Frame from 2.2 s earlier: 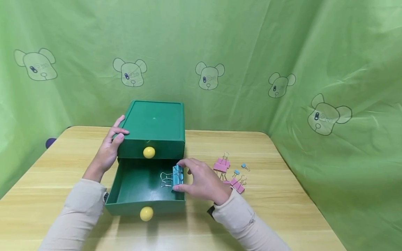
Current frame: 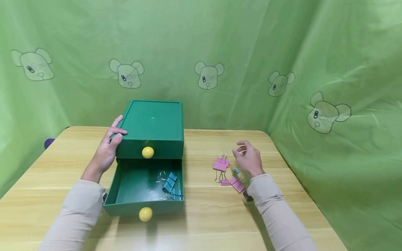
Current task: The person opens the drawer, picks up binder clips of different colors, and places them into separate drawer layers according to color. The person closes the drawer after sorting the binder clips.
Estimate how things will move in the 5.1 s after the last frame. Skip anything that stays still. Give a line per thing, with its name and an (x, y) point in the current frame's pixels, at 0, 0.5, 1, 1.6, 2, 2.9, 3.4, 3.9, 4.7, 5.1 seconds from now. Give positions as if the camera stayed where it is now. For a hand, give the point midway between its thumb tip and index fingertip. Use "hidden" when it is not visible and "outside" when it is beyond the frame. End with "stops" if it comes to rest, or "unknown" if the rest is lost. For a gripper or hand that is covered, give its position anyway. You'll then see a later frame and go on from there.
small blue binder clip: (243, 165) (243, 165) (244, 166) (245, 166) (245, 166) (253, 167) (251, 162) (248, 158) (238, 156) (230, 156)
right hand: (244, 146) (252, 154) (251, 165) (252, 166) (252, 165) (259, 169) (256, 161) (255, 156) (245, 155) (237, 156)

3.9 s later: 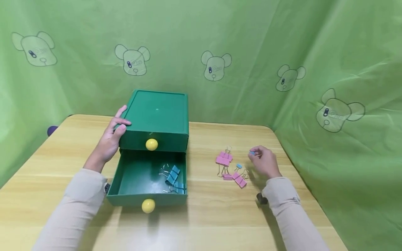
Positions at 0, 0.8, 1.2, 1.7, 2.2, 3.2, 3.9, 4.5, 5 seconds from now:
small blue binder clip: (252, 153) (242, 151) (235, 151) (223, 151) (212, 153) (192, 158) (184, 159) (180, 178) (180, 178)
right hand: (259, 152) (249, 151) (241, 151) (231, 152) (219, 154) (200, 159) (193, 160) (193, 159) (209, 153)

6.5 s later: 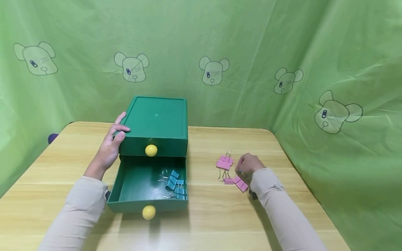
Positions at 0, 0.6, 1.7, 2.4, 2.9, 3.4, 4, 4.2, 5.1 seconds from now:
small blue binder clip: hidden hidden (235, 163) (220, 160) (210, 160) (202, 157) (192, 159) (188, 159) (179, 178)
right hand: (247, 168) (248, 170) (244, 163) (228, 158) (219, 157) (211, 156) (201, 159) stops

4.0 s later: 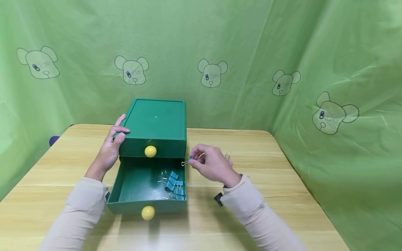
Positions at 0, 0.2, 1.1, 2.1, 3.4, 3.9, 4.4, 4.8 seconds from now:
small blue binder clip: (190, 160) (187, 160) (178, 179) (178, 179) hidden hidden hidden hidden
green drawer with yellow knob: (150, 186) (150, 186) (150, 186) (148, 184) (152, 165) stops
right hand: (200, 160) (197, 160) (197, 159) (193, 175) (193, 158) (194, 158) (194, 160) (179, 180)

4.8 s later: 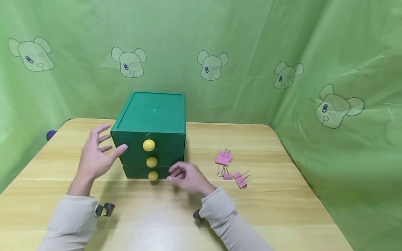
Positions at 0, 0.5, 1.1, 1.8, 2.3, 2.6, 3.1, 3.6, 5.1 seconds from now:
green drawer with yellow knob: (153, 173) (153, 173) (152, 176) (151, 187) (150, 192) (149, 196) stops
left hand: (129, 135) (144, 129) (145, 130) (145, 130) stops
right hand: (178, 175) (162, 179) (160, 187) (158, 209) (159, 220) (158, 231) (156, 231) (169, 214) (245, 172)

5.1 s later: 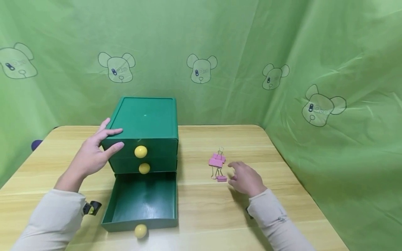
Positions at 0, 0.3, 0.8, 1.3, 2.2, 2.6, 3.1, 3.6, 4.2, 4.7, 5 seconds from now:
large pink binder clip: hidden hidden (237, 180) (240, 176) (233, 171) (227, 171) (218, 171) (212, 172) (200, 173) (190, 175) (185, 176)
right hand: (238, 173) (241, 173) (245, 179) (247, 176) (240, 171) (232, 171) (226, 171) (220, 171) (208, 173) (197, 175) (192, 176)

